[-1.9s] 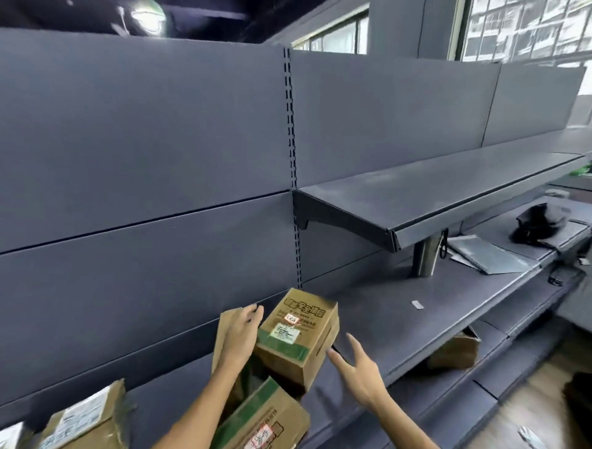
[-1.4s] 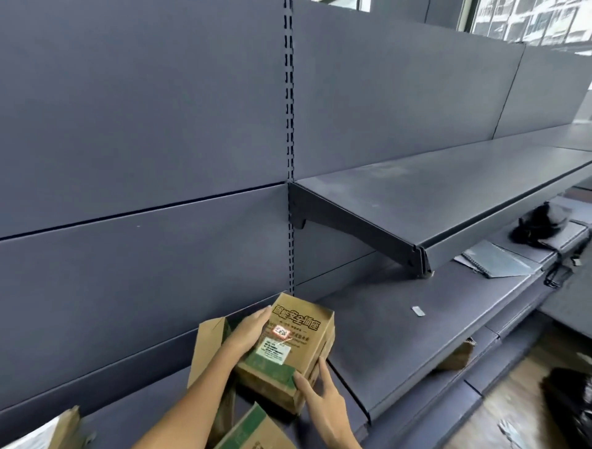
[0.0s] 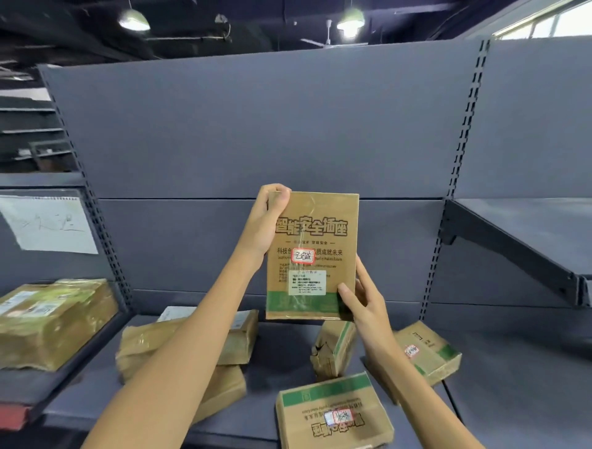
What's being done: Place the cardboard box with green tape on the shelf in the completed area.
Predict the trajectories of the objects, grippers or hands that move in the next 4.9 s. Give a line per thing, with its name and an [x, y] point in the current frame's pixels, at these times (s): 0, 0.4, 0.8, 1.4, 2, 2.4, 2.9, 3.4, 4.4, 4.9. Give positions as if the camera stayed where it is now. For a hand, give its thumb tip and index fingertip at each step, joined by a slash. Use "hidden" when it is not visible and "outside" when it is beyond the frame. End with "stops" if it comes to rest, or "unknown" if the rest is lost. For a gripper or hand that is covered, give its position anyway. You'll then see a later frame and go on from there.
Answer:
large cardboard box with green stripe and white label: [313, 256] [293, 269] [138, 317] outside outside outside outside outside outside outside
left hand: [286, 189]/[291, 194] [259, 205]/[264, 209] [68, 246]/[83, 250] unknown
right hand: [339, 286]/[350, 254] [320, 294]/[330, 260] [177, 336]/[187, 291] outside outside outside outside outside outside outside

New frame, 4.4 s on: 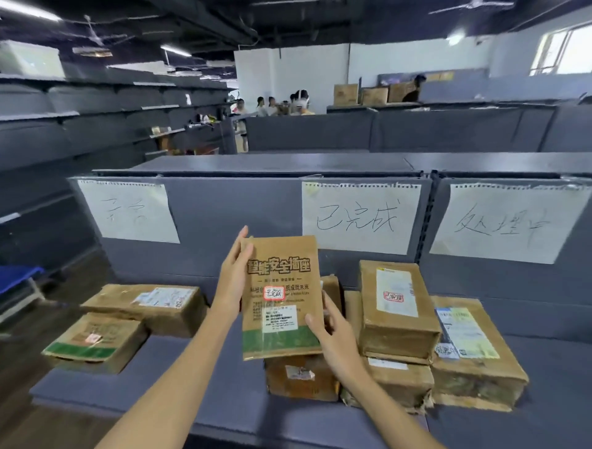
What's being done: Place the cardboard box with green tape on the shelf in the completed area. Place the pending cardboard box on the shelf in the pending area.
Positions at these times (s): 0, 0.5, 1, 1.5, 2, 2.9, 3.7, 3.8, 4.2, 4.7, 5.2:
large cardboard box with green stripe and white label: [282, 296] [298, 287] [305, 297] [305, 296] [310, 300] hidden hidden hidden hidden hidden hidden
left hand: [251, 243]/[247, 227] [275, 255]/[281, 250] [285, 274]/[297, 275] [282, 272]/[298, 282] [297, 250]/[297, 234] outside unknown
right hand: [306, 315]/[315, 286] [320, 297]/[323, 287] [321, 298]/[332, 276] [316, 291]/[328, 272] [420, 290]/[446, 275] unknown

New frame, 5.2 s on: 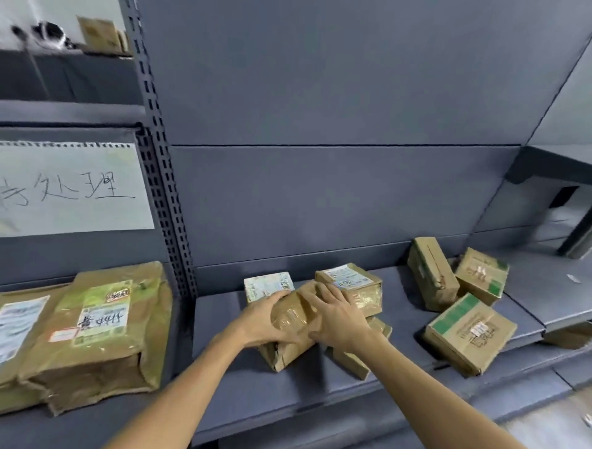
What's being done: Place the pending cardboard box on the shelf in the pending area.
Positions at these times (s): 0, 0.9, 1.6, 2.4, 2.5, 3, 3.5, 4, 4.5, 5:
brown taped box with white shipping label: [291, 326] [304, 265] [307, 258] [317, 223] [312, 222] [326, 232] [331, 225] [244, 255] outside outside
left hand: [300, 341]/[291, 291] [298, 298]/[304, 260] [279, 241]/[283, 241] [298, 224]/[278, 213] [305, 226]/[286, 206] [302, 203]/[301, 198] [291, 189]/[298, 191] [181, 242]/[183, 227] outside outside
right hand: [309, 330]/[301, 286] [328, 248]/[327, 241] [341, 239]/[336, 229] [345, 231]/[336, 224] [336, 238]/[332, 230] [353, 224]/[345, 217] [361, 222]/[349, 215] [275, 246]/[266, 239] [11, 369]/[1, 352] outside

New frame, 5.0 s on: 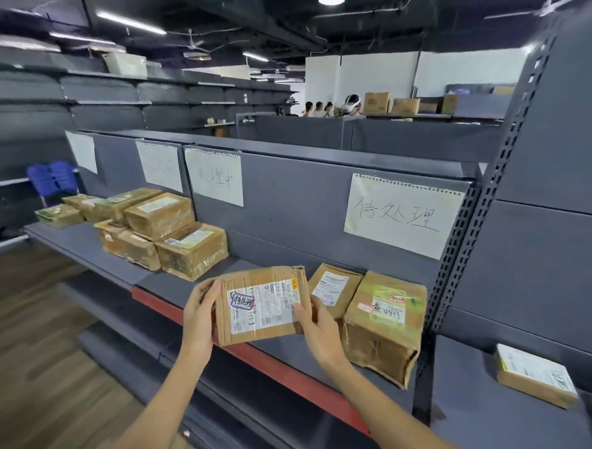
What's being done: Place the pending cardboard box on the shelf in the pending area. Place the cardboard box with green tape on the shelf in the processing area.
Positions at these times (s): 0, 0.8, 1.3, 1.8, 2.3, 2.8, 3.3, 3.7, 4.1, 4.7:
brown taped box with white shipping label: [262, 304] [336, 254] [406, 280] [408, 288] [408, 282] stops
left hand: [218, 284]/[223, 281] [305, 227]/[309, 232] [365, 246]/[373, 247] [369, 260]/[372, 259] [354, 236]/[360, 236] [462, 281]/[483, 262] outside unknown
right hand: [295, 305]/[296, 298] [356, 250]/[356, 255] [428, 267]/[428, 294] [436, 269]/[430, 295] [451, 270]/[462, 285] [552, 372]/outside unknown

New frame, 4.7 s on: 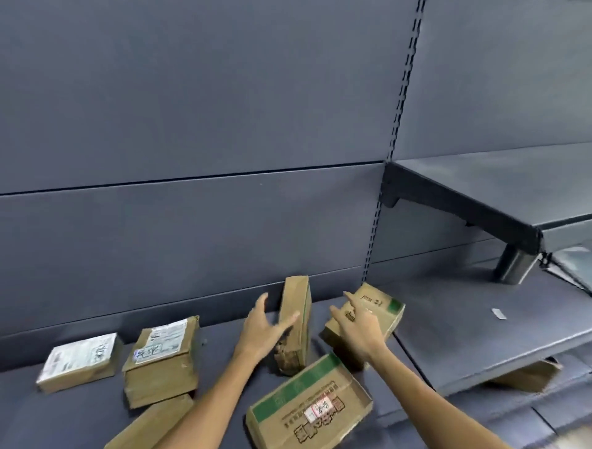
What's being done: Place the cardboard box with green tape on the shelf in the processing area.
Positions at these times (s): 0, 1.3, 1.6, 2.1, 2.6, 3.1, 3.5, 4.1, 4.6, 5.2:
narrow worn cardboard box with green stripe: [294, 322] [293, 295] [291, 284] [273, 245] [277, 239] [283, 257] [271, 223] [173, 263] outside hidden
left hand: [297, 313]/[265, 293] [250, 279]/[245, 274] [255, 272]/[249, 268] [230, 232]/[216, 217] [247, 255]/[226, 254] [237, 245]/[236, 227] [225, 232]/[219, 205] [118, 293]/[95, 265] unknown
right hand: [333, 307]/[344, 293] [326, 275]/[325, 259] [330, 272]/[329, 253] [320, 245]/[321, 230] [283, 273]/[305, 235] [312, 236]/[308, 225] [319, 235]/[320, 207] [228, 265]/[219, 240] outside unknown

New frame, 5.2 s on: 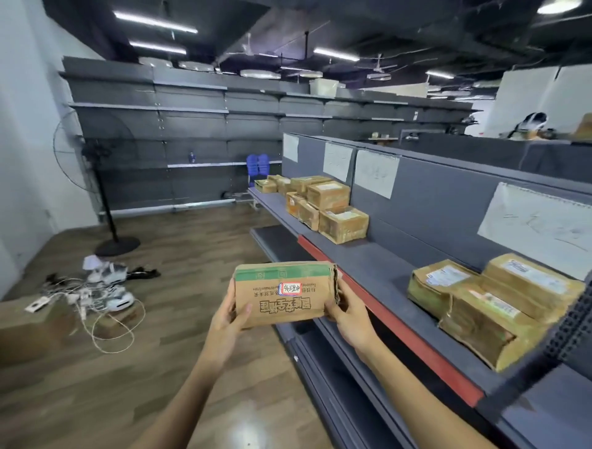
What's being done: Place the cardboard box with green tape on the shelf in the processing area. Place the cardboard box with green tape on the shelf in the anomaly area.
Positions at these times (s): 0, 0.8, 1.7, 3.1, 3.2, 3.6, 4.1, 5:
narrow worn cardboard box with green stripe: [285, 293] [302, 206] [353, 181] [347, 200] [348, 200] [347, 200] [346, 201] [335, 192]
left hand: [252, 305]/[238, 273] [284, 206]/[281, 191] [344, 174]/[347, 175] [348, 200]/[355, 194] [348, 199]/[355, 195] [347, 198]/[353, 194] [345, 201]/[353, 193] [351, 195]/[364, 194]
right hand: [324, 296]/[326, 275] [325, 216]/[325, 204] [372, 198]/[378, 192] [364, 211]/[367, 216] [364, 212]/[368, 217] [363, 212]/[366, 218] [359, 212]/[365, 219] [367, 207]/[388, 214]

